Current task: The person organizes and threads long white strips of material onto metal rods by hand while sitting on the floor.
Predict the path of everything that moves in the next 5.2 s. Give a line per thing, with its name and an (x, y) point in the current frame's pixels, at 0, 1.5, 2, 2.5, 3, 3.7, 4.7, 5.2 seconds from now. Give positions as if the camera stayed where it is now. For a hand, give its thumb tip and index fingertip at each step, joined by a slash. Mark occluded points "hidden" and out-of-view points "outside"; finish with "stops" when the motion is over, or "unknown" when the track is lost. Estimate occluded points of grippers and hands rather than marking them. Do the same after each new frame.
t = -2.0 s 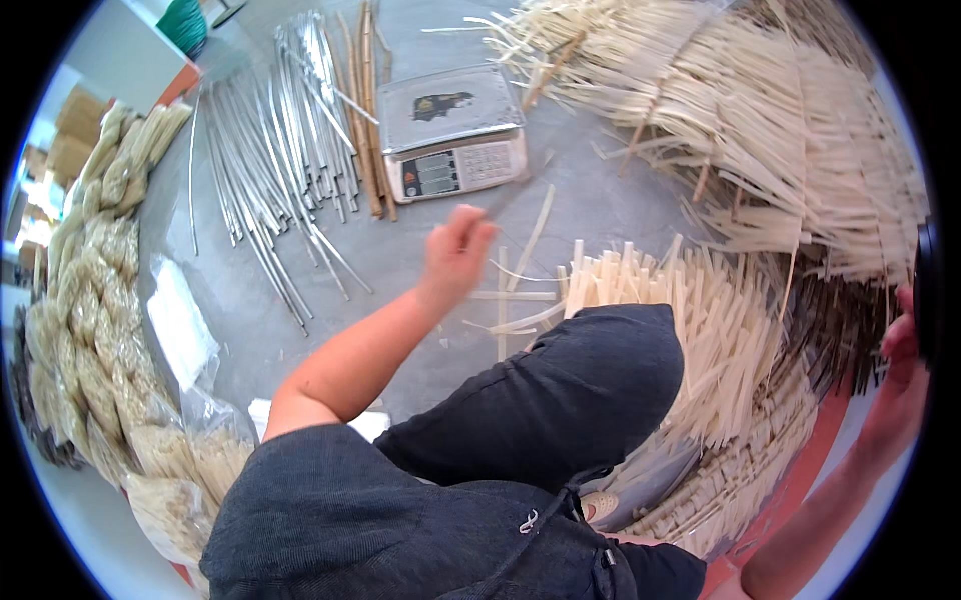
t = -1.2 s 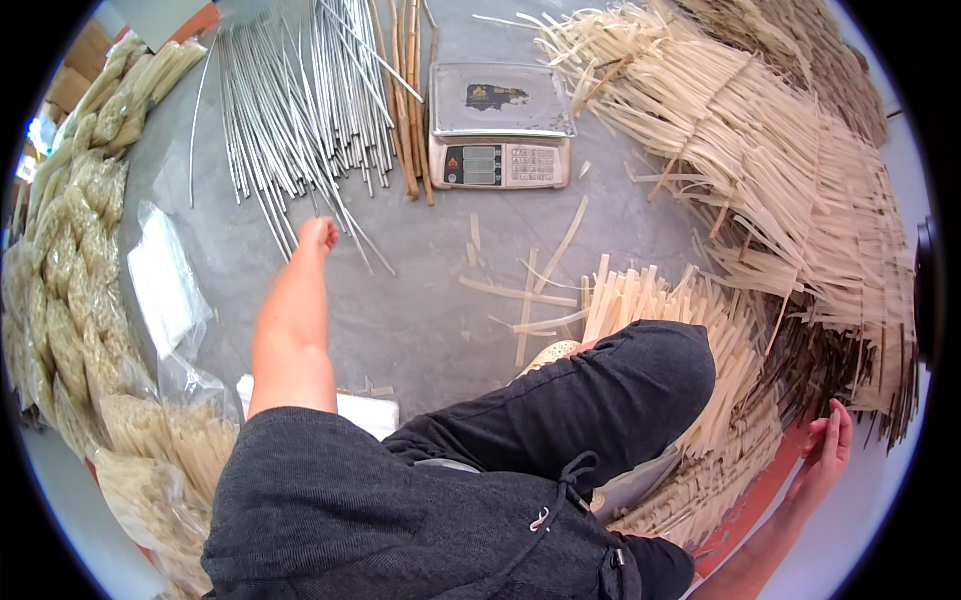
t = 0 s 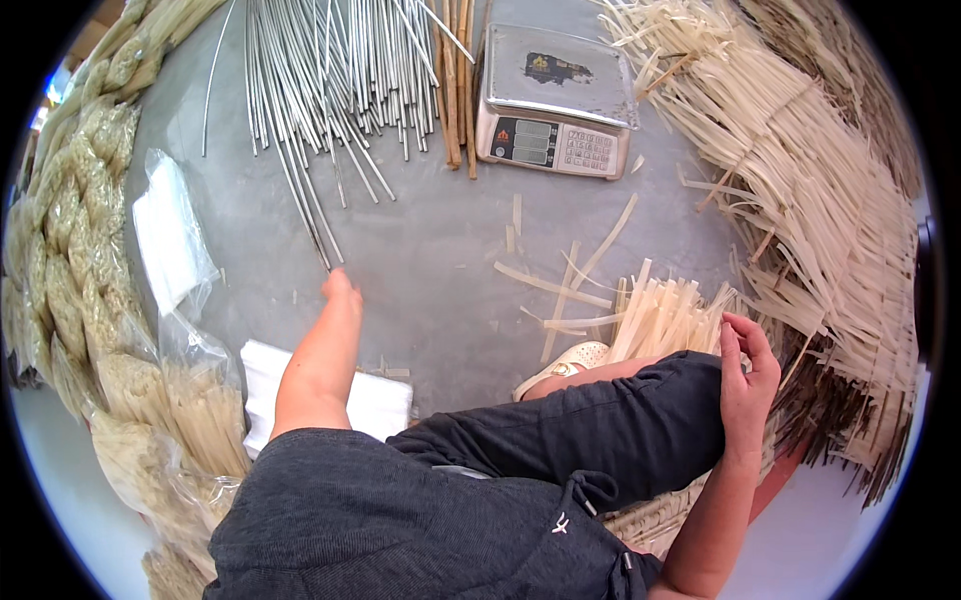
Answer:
metal rod: hidden (684, 502) (680, 528) (712, 589) (785, 508) (675, 384) (662, 427) (623, 437)
bunch of long white strips: hidden (673, 523) (681, 522) (683, 568) (749, 478) (650, 381) (648, 412) (645, 411)
left hand: (339, 271)/(337, 272) (753, 439)/(752, 430) (740, 451)/(740, 447) (777, 458)/(780, 451) (849, 454)/(883, 474) (722, 399)/(730, 382) (713, 415)/(715, 396) (676, 421)/(681, 402)
right hand: (727, 333)/(729, 321) (585, 543)/(587, 545) (610, 570)/(616, 575) outside outside (653, 544)/(657, 541) (657, 555)/(645, 563) (642, 539)/(628, 545)

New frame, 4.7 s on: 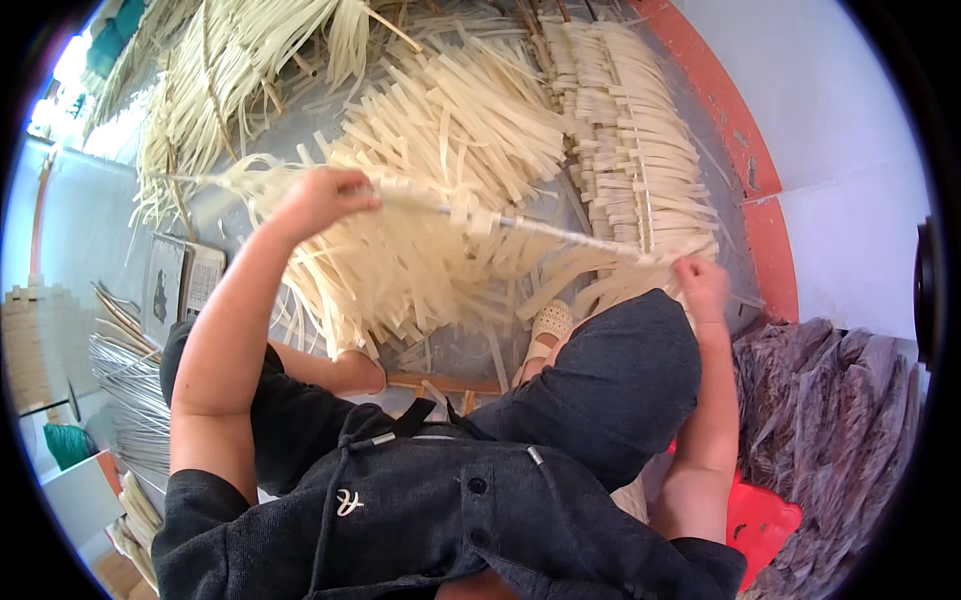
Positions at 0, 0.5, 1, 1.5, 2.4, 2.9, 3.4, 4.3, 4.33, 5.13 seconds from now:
metal rod: (473, 217) (483, 266) (478, 228) (466, 190) (490, 208) (530, 193) (488, 186) (475, 167) (482, 166) (522, 165)
bunch of long white strips: (428, 247) (445, 240) (434, 237) (438, 226) (456, 233) (491, 221) (453, 224) (436, 218) (439, 218) (414, 197)
left hand: (373, 203)/(358, 195) (394, 245)/(386, 227) (390, 217)/(382, 205) (438, 186)/(422, 173) (475, 212)/(458, 198) (412, 184)/(399, 173) (403, 184)/(391, 177) (407, 155)/(403, 145) (415, 155)/(412, 144) (589, 186)/(585, 176)
right hand: (673, 260)/(686, 276) (649, 267)/(659, 283) (647, 230)/(655, 243) (580, 232)/(572, 220) (580, 243)/(559, 215) (756, 237)/(760, 234) (637, 204)/(621, 195) (604, 192)/(586, 192) (608, 193)/(590, 193) (629, 182)/(613, 180)

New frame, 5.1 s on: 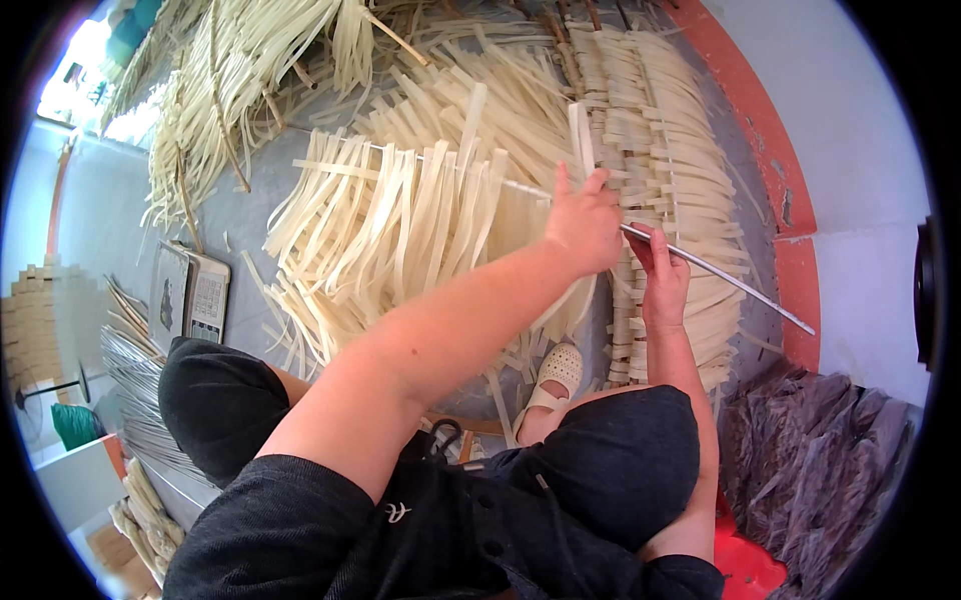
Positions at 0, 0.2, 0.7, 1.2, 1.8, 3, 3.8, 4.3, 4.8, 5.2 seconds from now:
metal rod: (541, 193) (554, 198) (561, 190) (551, 207) (533, 207) (527, 207) (504, 246) (519, 219) (522, 222) (525, 225)
bunch of long white strips: (420, 225) (413, 223) (410, 259) (386, 235) (383, 240) (400, 241) (391, 237) (394, 240) (398, 237) (404, 241)
left hand: (611, 233)/(607, 219) (585, 222)/(582, 211) (547, 203)/(548, 200) (532, 209)/(543, 199) (516, 207)/(525, 202) (484, 254)/(443, 235) (472, 269)/(460, 262) (476, 257)/(438, 220) (514, 259)/(486, 237) (509, 259)/(505, 251)
right hand: (657, 232)/(638, 225) (675, 234)/(655, 232) (697, 209)/(678, 206) (682, 232)/(667, 234) (685, 245)/(673, 241) (601, 233)/(616, 239) (550, 266)/(546, 282) (560, 242)/(566, 237) (558, 245)/(561, 249) (560, 241)/(561, 235)

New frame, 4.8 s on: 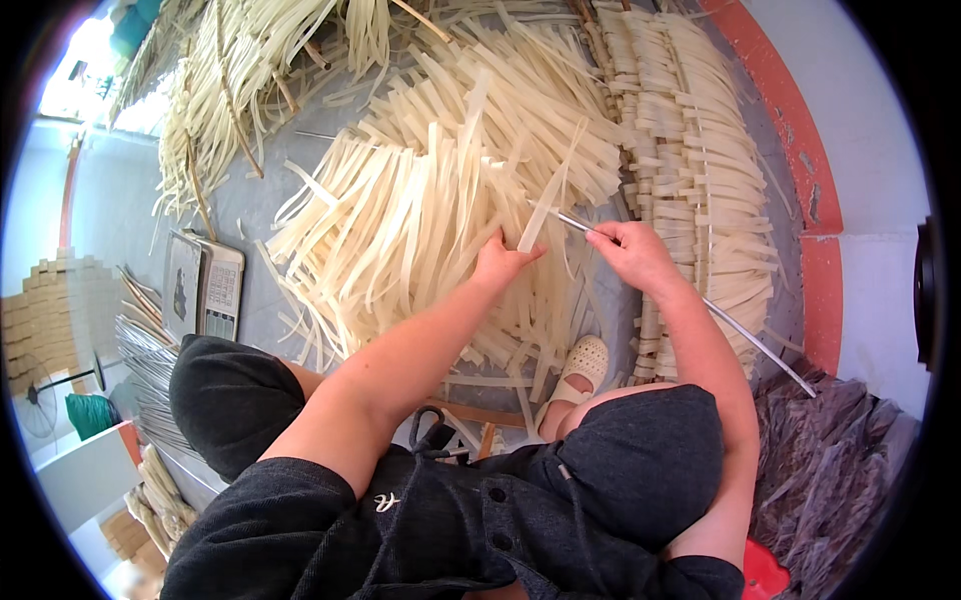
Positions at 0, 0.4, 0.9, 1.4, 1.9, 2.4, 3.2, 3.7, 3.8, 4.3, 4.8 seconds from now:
metal rod: (553, 211) (555, 214) (546, 229) (511, 215) (516, 227) (502, 218) (502, 214) (500, 228) (495, 226) (476, 223) (469, 185)
bunch of long white strips: (420, 225) (426, 229) (433, 236) (429, 254) (430, 252) (426, 252) (439, 251) (438, 252) (437, 252) (435, 255) (425, 232)
left hand: (542, 248)/(513, 224) (537, 249)/(532, 240) (520, 237)/(523, 234) (433, 215)/(418, 208) (408, 237)/(386, 214) (374, 188)/(355, 180) (363, 172)/(351, 173) (340, 173)/(332, 167) (336, 172)/(333, 166) (345, 186)/(329, 168) (305, 172)/(290, 162)
right hand: (590, 237)/(592, 241) (593, 233)/(592, 226) (585, 246)/(580, 238) (589, 251)/(588, 248) (583, 268)/(582, 264) (600, 268)/(597, 270) (615, 280)/(609, 287) (616, 289)/(611, 299) (607, 293)/(602, 304) (618, 294)/(613, 303) (625, 267)/(622, 271)

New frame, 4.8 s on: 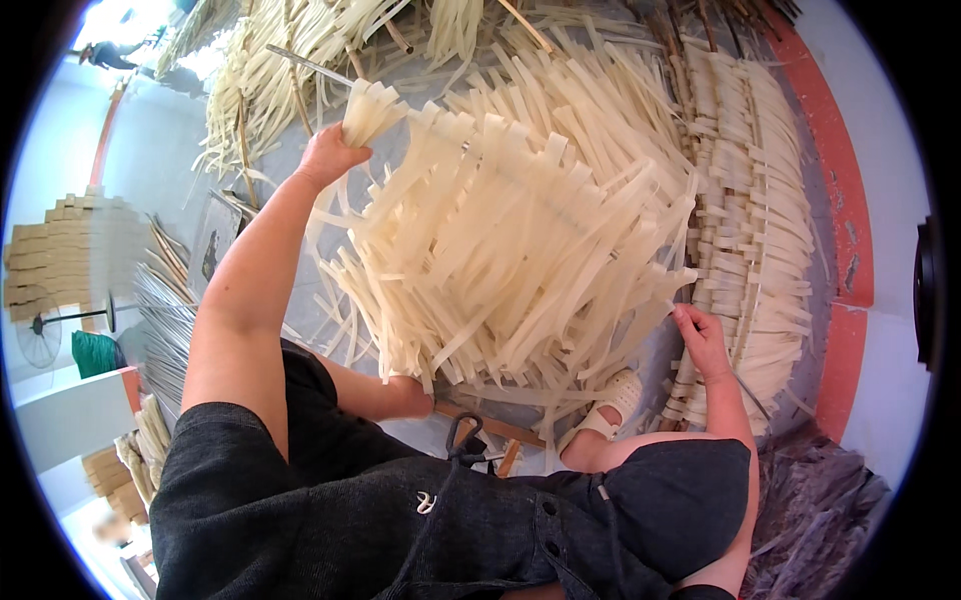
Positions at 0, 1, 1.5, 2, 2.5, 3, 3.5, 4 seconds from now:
metal rod: (541, 201) (591, 251) (626, 204) (625, 182) (626, 201) (683, 194) (846, 197) (135, 337)
bunch of long white strips: (488, 240) (511, 270) (520, 243) (440, 218) (430, 231) (431, 232) (429, 281) (429, 281)
left hand: (371, 155)/(355, 141) (415, 223)/(391, 204) (459, 216)/(444, 197) (534, 188)/(529, 191) (528, 206)/(514, 204) (510, 215)/(493, 203) (530, 149)/(519, 146) (184, 432)/(201, 418)
right hand: (679, 312)/(673, 315) (690, 292)/(692, 292) (679, 214)/(691, 215) (687, 168)/(698, 186) (631, 209)/(648, 201) (851, 215)/(854, 210) unknown

